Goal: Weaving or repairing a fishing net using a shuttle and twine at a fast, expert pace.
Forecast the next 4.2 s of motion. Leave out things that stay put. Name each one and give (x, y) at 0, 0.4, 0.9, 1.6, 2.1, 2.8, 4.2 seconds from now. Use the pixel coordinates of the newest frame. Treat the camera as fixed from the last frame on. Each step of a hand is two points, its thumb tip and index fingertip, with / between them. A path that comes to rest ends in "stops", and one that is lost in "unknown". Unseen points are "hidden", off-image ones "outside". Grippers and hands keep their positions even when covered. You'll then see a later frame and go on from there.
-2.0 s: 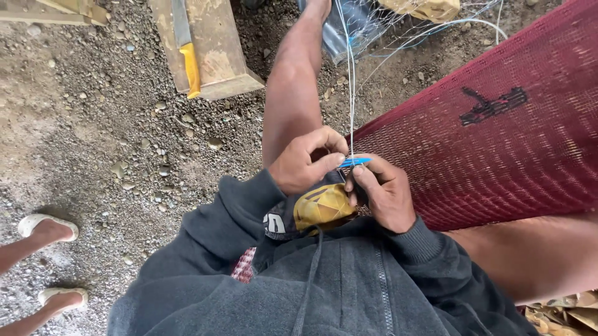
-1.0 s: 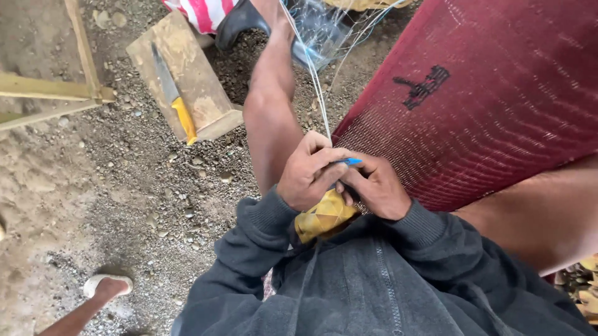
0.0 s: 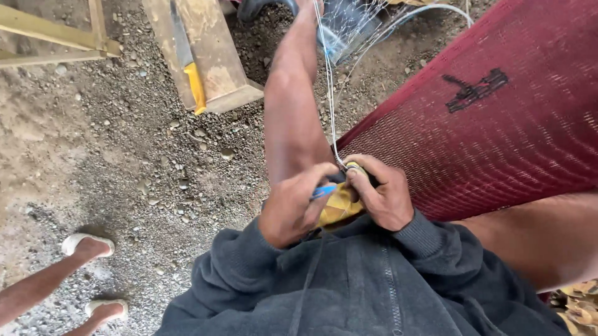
blue netting shuttle: (323, 191) (336, 220) (358, 256) (337, 198) (333, 204) (298, 169) (322, 143)
grey and yellow net float: (356, 172) (354, 175) (358, 189) (354, 178) (359, 169) (373, 153) (343, 155)
clear fishing net with white edge line: (350, 26) (344, 33) (351, 30) (364, 21) (388, 10) outside (361, 24)
left hand: (335, 191)/(338, 170) (349, 207)/(353, 194) (357, 229)/(361, 228) (362, 207)/(347, 199) (355, 200)/(352, 191) (324, 163)/(335, 155) (338, 147)/(352, 138)
right hand: (352, 171)/(343, 164) (351, 171)/(342, 166) (352, 171)/(341, 170) (362, 169)/(346, 144) (361, 168)/(362, 135) (384, 155)/(360, 134) (365, 182)/(358, 177)

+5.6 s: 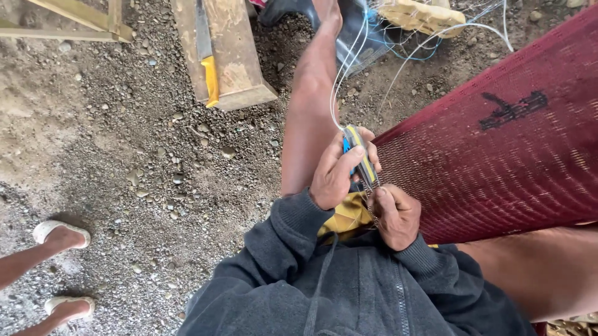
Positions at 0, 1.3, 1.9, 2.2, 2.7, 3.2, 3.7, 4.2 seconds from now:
blue netting shuttle: (347, 147) (338, 172) (342, 177) (340, 165) (337, 155) (344, 170) (347, 175) (359, 184)
grey and yellow net float: (361, 156) (355, 172) (355, 169) (351, 157) (352, 159) (358, 166) (353, 162) (364, 165)
clear fishing net with white edge line: (392, 33) (412, 35) (423, 34) (422, 34) (427, 31) (435, 27) (440, 24) (405, 26)
left hand: (358, 147)/(369, 135) (362, 161)/(369, 156) (366, 165)/(368, 157) (371, 163)/(367, 145) (358, 150)/(360, 141) (364, 157)/(367, 152) (370, 164)/(366, 155) (372, 166)/(372, 156)
right hand: (381, 186)/(368, 200) (417, 173)/(407, 193) (420, 169)/(404, 180) (376, 191)/(389, 167) (392, 191)/(371, 197) (381, 187)/(389, 212) (381, 197)/(384, 178) (364, 171)/(369, 153)

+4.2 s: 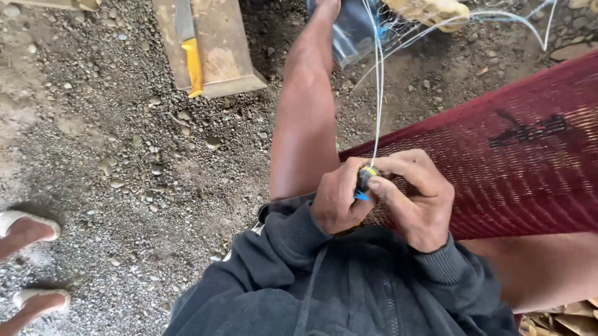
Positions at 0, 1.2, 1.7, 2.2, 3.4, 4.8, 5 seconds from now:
blue netting shuttle: (361, 196) (336, 160) (325, 158) (327, 157) (325, 225) (300, 156) (340, 184)
grey and yellow net float: (367, 176) (356, 171) (350, 166) (350, 163) (383, 159) (408, 171) (408, 164)
clear fishing net with white edge line: (420, 26) (413, 18) (407, 18) (390, 17) (445, 18) outside outside
left hand: (375, 178)/(375, 166) (368, 164)/(368, 158) (352, 148)/(352, 142) (356, 146)/(355, 142) (317, 194)/(353, 207) (305, 133)/(314, 119) (345, 203)/(357, 175)
right hand: (367, 183)/(373, 165) (359, 210)/(374, 171) (375, 195)/(366, 219) (374, 190)/(367, 212) (385, 181)/(369, 172) (425, 190)/(422, 162) (425, 186)/(418, 156)

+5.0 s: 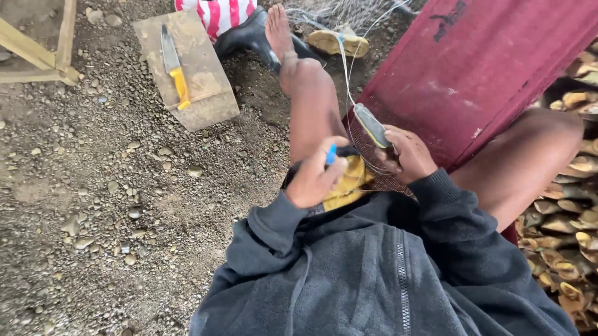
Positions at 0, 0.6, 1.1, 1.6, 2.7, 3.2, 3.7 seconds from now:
blue netting shuttle: (332, 155) (354, 168) (349, 168) (336, 167) stops
grey and yellow net float: (372, 126) (364, 133) (337, 132) (324, 130) (336, 135) (321, 135) (317, 134)
clear fishing net with white edge line: (346, 15) (374, 2) (363, 0) outside (447, 39) (443, 22) (496, 40)
left hand: (341, 159)/(342, 142) (366, 166)/(367, 154) (320, 120)/(325, 113) (306, 113)/(315, 107) (332, 117)/(343, 101) (317, 117)/(328, 102) (312, 119)/(319, 103)
right hand: (389, 132)/(376, 122) (381, 138)/(361, 129) (360, 135)/(337, 131) outside/(376, 2) (578, 71)/(565, 69) unknown

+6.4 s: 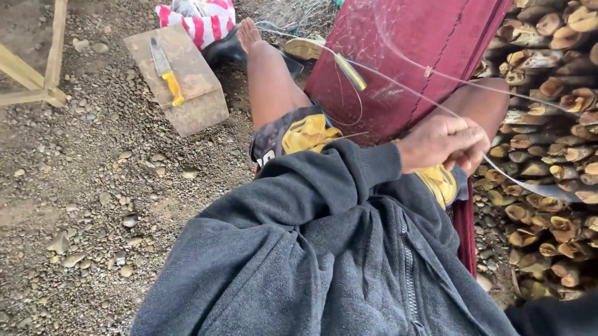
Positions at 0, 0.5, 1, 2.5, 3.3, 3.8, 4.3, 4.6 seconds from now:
grey and yellow net float: (350, 72) (360, 101) (367, 83) (373, 111) (371, 108) (368, 108) (365, 100) (365, 95)
clear fishing net with white edge line: (397, 61) (379, 59) (374, 58) (416, 61) (417, 62) (420, 66) (416, 62) (418, 59)
left hand: (478, 138)/(485, 150) (463, 182)/(472, 179) (459, 183)/(454, 195) (344, 93)/(342, 80) (395, 129)/(388, 90) (403, 127)/(405, 87) (424, 115)/(431, 109) (427, 107)/(432, 106)

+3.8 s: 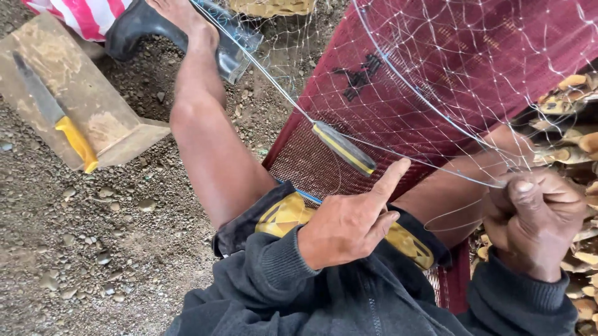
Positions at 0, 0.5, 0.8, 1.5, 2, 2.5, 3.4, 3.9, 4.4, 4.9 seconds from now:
grey and yellow net float: (344, 147) (338, 140) (338, 142) (332, 144) stops
clear fishing net with white edge line: (430, 79) (424, 77) (427, 80) (405, 77) (416, 70) (405, 75) stops
left hand: (391, 218)/(398, 161) (423, 195)/(436, 172) (429, 187)/(437, 175) (423, 189)/(425, 184) (421, 193)/(424, 188) (423, 188)/(427, 180) (413, 187)/(414, 163) (398, 177)/(400, 168) (402, 173)/(403, 170) (399, 181)/(402, 176)
right hand: (519, 183)/(518, 197) (507, 182)/(505, 195) (499, 185)/(493, 196) (559, 267)/(538, 231) (440, 203)/(430, 184) (441, 189)/(435, 183) (439, 177)/(443, 177) (430, 177)/(436, 175) (412, 173)/(409, 161) (426, 155)/(423, 159)

